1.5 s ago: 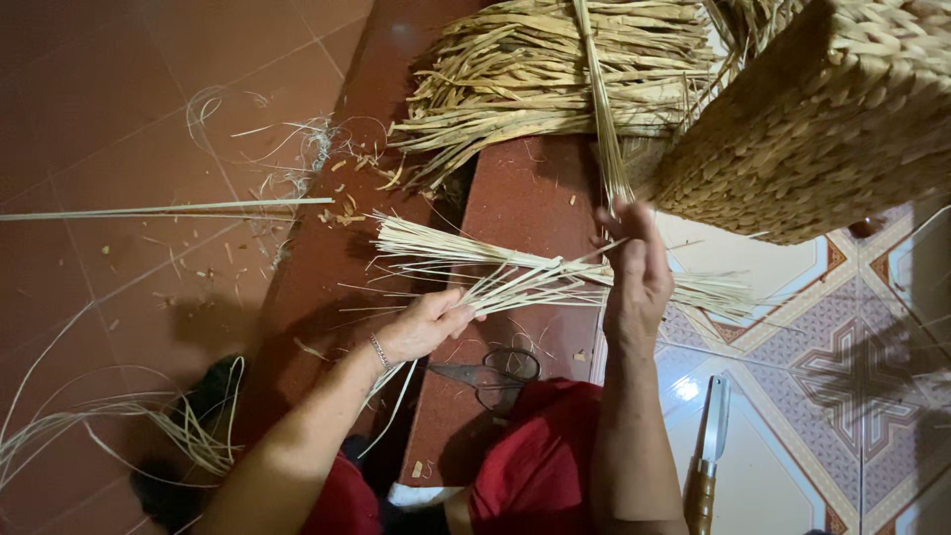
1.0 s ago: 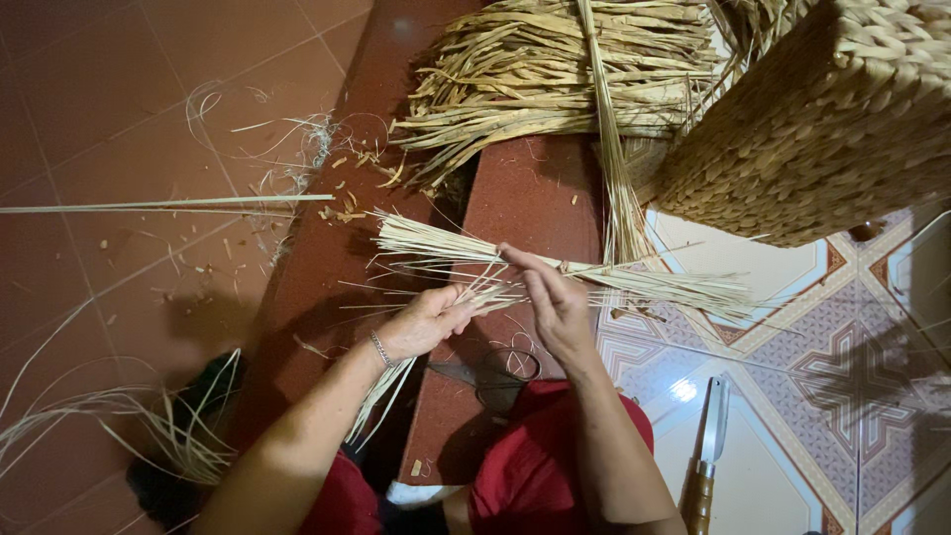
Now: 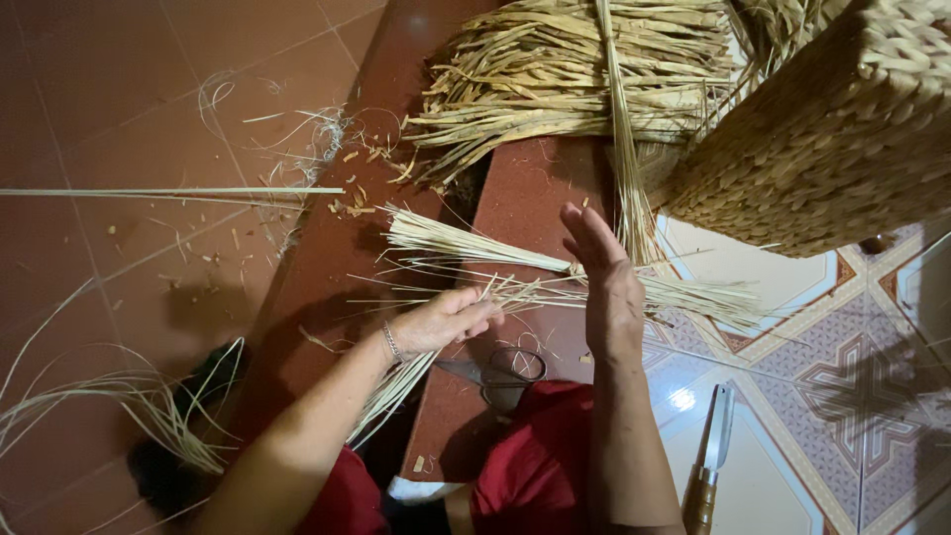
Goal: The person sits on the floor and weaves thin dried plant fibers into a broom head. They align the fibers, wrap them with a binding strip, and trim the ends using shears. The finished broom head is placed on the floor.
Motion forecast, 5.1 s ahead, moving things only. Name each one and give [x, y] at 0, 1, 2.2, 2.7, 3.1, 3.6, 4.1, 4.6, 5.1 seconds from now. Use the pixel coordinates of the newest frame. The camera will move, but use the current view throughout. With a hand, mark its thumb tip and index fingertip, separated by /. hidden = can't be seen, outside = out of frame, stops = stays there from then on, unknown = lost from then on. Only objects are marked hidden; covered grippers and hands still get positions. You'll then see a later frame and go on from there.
bunch of long loose pale fiber strips: [407, 372] [437, 328] [407, 371] [415, 342] [428, 324] [440, 333] [431, 339] [424, 334] [401, 344]
left hand: [487, 308]/[496, 319] [478, 307]/[474, 275] [494, 311]/[487, 276] [468, 337]/[463, 332] [413, 341]/[414, 343] [424, 331]/[428, 335] [414, 312]/[416, 308] [365, 336]/[364, 302] [519, 375]/[519, 276]
right hand: [625, 260]/[589, 211] [469, 307]/[472, 266] [490, 307]/[494, 261] [595, 247]/[578, 260] [715, 247]/[696, 254] [731, 251]/[715, 263] [752, 261]/[745, 266] [788, 273]/[776, 281] [738, 257]/[725, 266]

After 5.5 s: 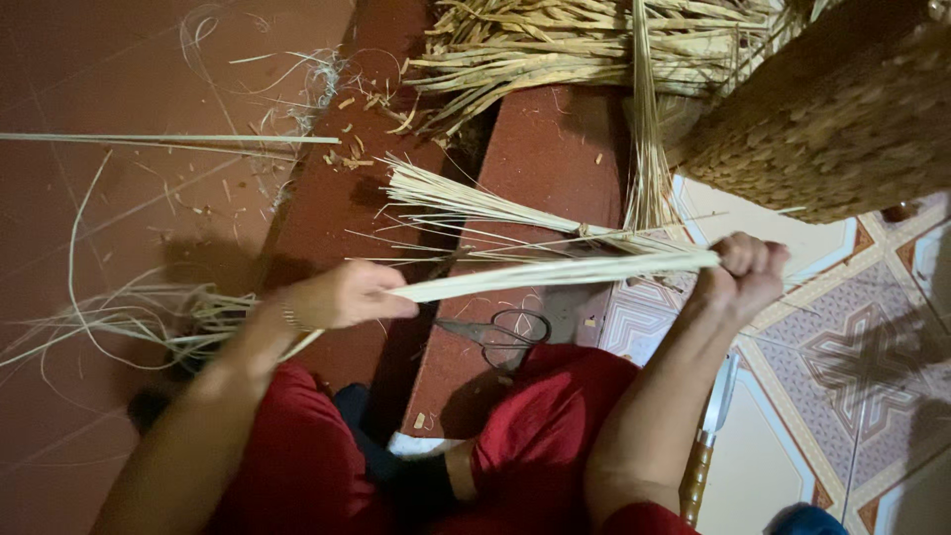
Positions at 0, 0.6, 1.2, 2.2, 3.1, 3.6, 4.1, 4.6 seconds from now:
bunch of long loose pale fiber strips: [438, 288] [359, 267] [382, 279] [385, 268] [370, 288] [354, 291] [318, 307] [322, 298]
left hand: [409, 312]/[397, 315] [239, 299]/[252, 292] [271, 305]/[288, 293] [325, 298]/[335, 283] [283, 315]/[295, 310] [260, 321]/[275, 316] [256, 340]/[269, 339] [249, 335]/[262, 352]
right hand: [802, 244]/[778, 260] [764, 197]/[735, 203] [826, 252]/[795, 243] [626, 300]/[577, 253] [658, 179]/[619, 199] [709, 175]/[660, 183] [553, 261]/[563, 184] [521, 248]/[510, 253]

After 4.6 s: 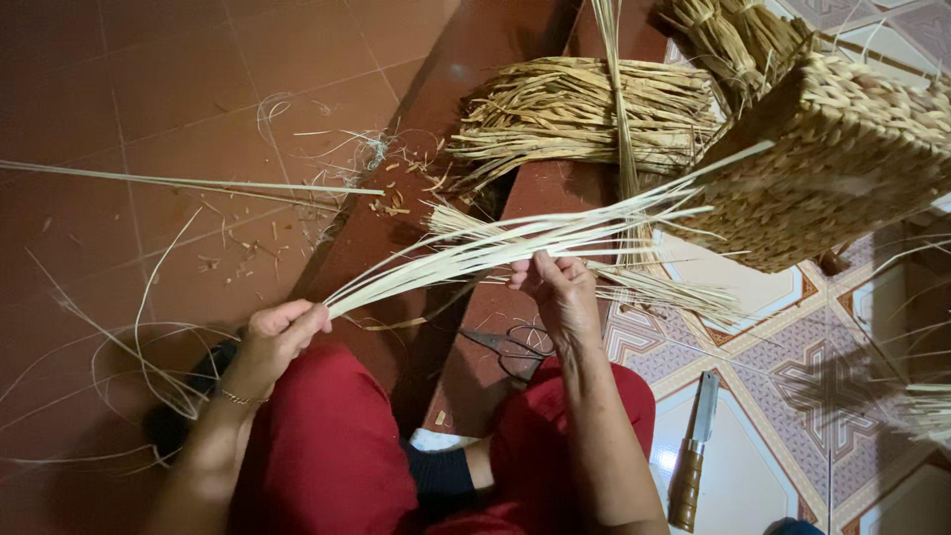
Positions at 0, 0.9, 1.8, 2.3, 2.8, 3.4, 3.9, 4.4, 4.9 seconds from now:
bunch of long loose pale fiber strips: [386, 284] [403, 289] [325, 209] [274, 217] [376, 237] [437, 278] [450, 271] [399, 281] [421, 315]
left hand: [320, 314]/[325, 332] [398, 293]/[397, 289] [135, 300]/[139, 291] outside outside [354, 277]/[387, 263] [348, 296]/[368, 340] [357, 318]/[367, 312] [359, 335]/[365, 330]
right hand: [544, 254]/[535, 259] [453, 301]/[454, 259] [586, 132]/[588, 136] [577, 128]/[579, 140] [488, 187]/[490, 182] [363, 318]/[371, 313] [375, 328]/[395, 306] [425, 310]/[450, 271] [553, 229]/[541, 240]

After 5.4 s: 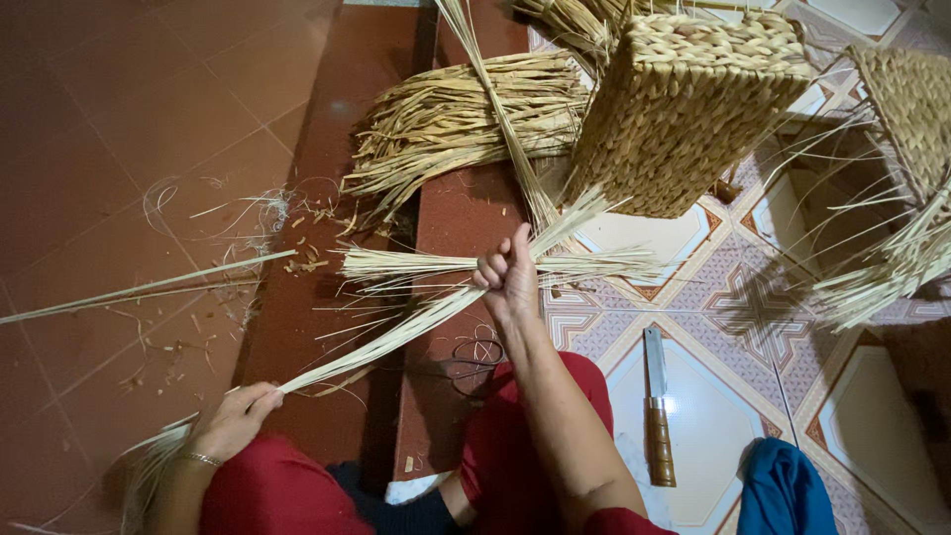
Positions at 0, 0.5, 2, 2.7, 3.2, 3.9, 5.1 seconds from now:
bunch of long loose pale fiber strips: [357, 358] [392, 346] [385, 346] [372, 327] [301, 293] [189, 170] [344, 267]
long tied bundle of thin straight fibers: [501, 116] [501, 116] [503, 99] [573, 74] [492, 77] [316, 180] [355, 265]
left hand: [277, 394]/[278, 397] [376, 368]/[366, 315] [351, 367]/[355, 363] [347, 348]/[350, 346] [327, 286]/[318, 278] [192, 145]/[223, 155] [353, 247]/[354, 252]
right hand: [532, 226]/[510, 254] [475, 254]/[462, 296] [520, 153]/[528, 158] [526, 125]/[525, 126] [471, 146]/[464, 167] [334, 333]/[334, 347] [410, 257]/[390, 224]

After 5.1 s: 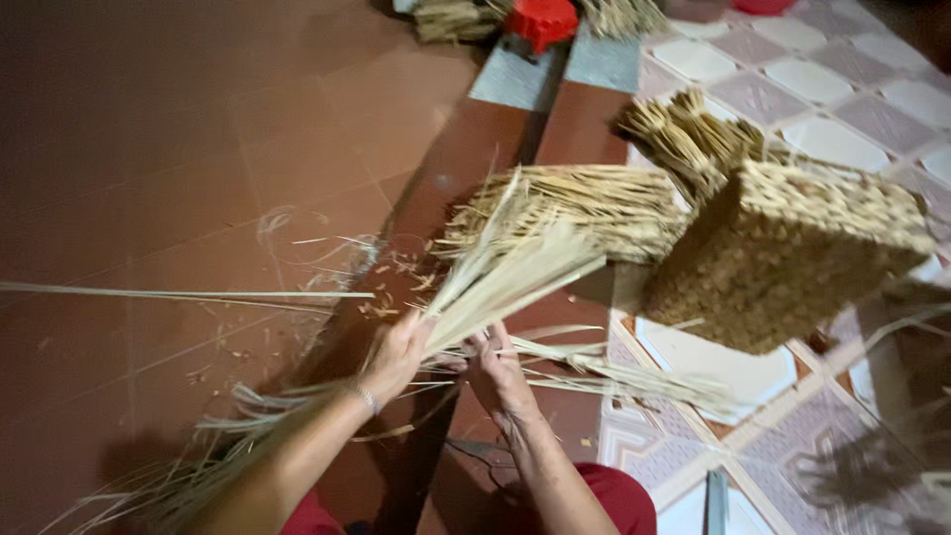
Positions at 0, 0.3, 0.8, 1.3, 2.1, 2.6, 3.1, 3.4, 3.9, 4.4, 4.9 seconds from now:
bunch of long loose pale fiber strips: [416, 339] [447, 369] [448, 380] [446, 386] [439, 413] [441, 416] [433, 423] [430, 427] [433, 386] [415, 380] [412, 409]
long tied bundle of thin straight fibers: [431, 345] [454, 391] [432, 410] [418, 412] [418, 426] [420, 428] [419, 435] [416, 437] [407, 393] [410, 387] [391, 415]
left hand: [430, 323]/[428, 326] [453, 376]/[454, 380] [451, 388]/[449, 408] [460, 389]/[463, 388] [503, 344]/[505, 341] [499, 343]/[499, 349] [475, 272]/[480, 280] [349, 172]/[348, 164] [490, 492]/[491, 475] [353, 373]/[374, 357] [279, 401]/[282, 404]
right hand: [484, 351]/[470, 311] [507, 345]/[483, 335] [499, 357]/[479, 335] [493, 358]/[482, 343] [494, 362]/[481, 348] [494, 366]/[482, 360] [484, 372]/[473, 375] [486, 373]/[473, 380] [559, 343]/[552, 341] [568, 327]/[553, 321] [565, 344]/[539, 363]

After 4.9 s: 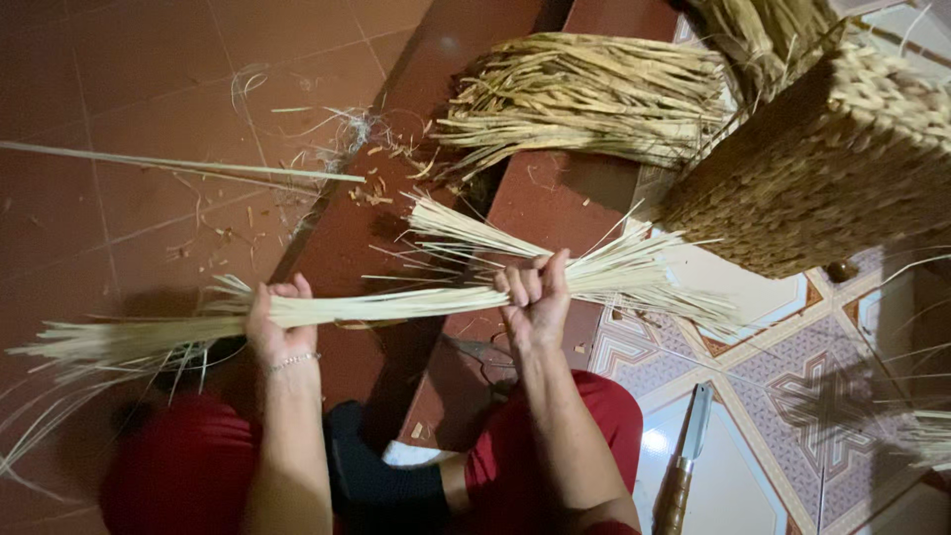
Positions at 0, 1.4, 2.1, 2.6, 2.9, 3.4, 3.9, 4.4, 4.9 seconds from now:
bunch of long loose pale fiber strips: [401, 303] [480, 315] [487, 323] [464, 322] [459, 321] [455, 320] [454, 321] [425, 345] [413, 344]
long tied bundle of thin straight fibers: [379, 308] [464, 318] [480, 325] [448, 330] [443, 329] [440, 329] [438, 330] [409, 356] [398, 352]
left hand: [259, 282]/[263, 285] [666, 315]/[605, 300] [646, 335]/[592, 333] [530, 308]/[536, 301] [513, 315]/[521, 304] [514, 292]/[523, 290] [520, 299]/[517, 294] [499, 235]/[500, 231] [485, 275]/[478, 279]
right hand: [575, 250]/[543, 268] [433, 304]/[436, 291] [437, 309]/[445, 287] [461, 300]/[454, 284] [451, 311]/[445, 290] [467, 296]/[453, 301] [471, 302]/[452, 288] [480, 278]/[466, 318] [451, 301]/[449, 316]

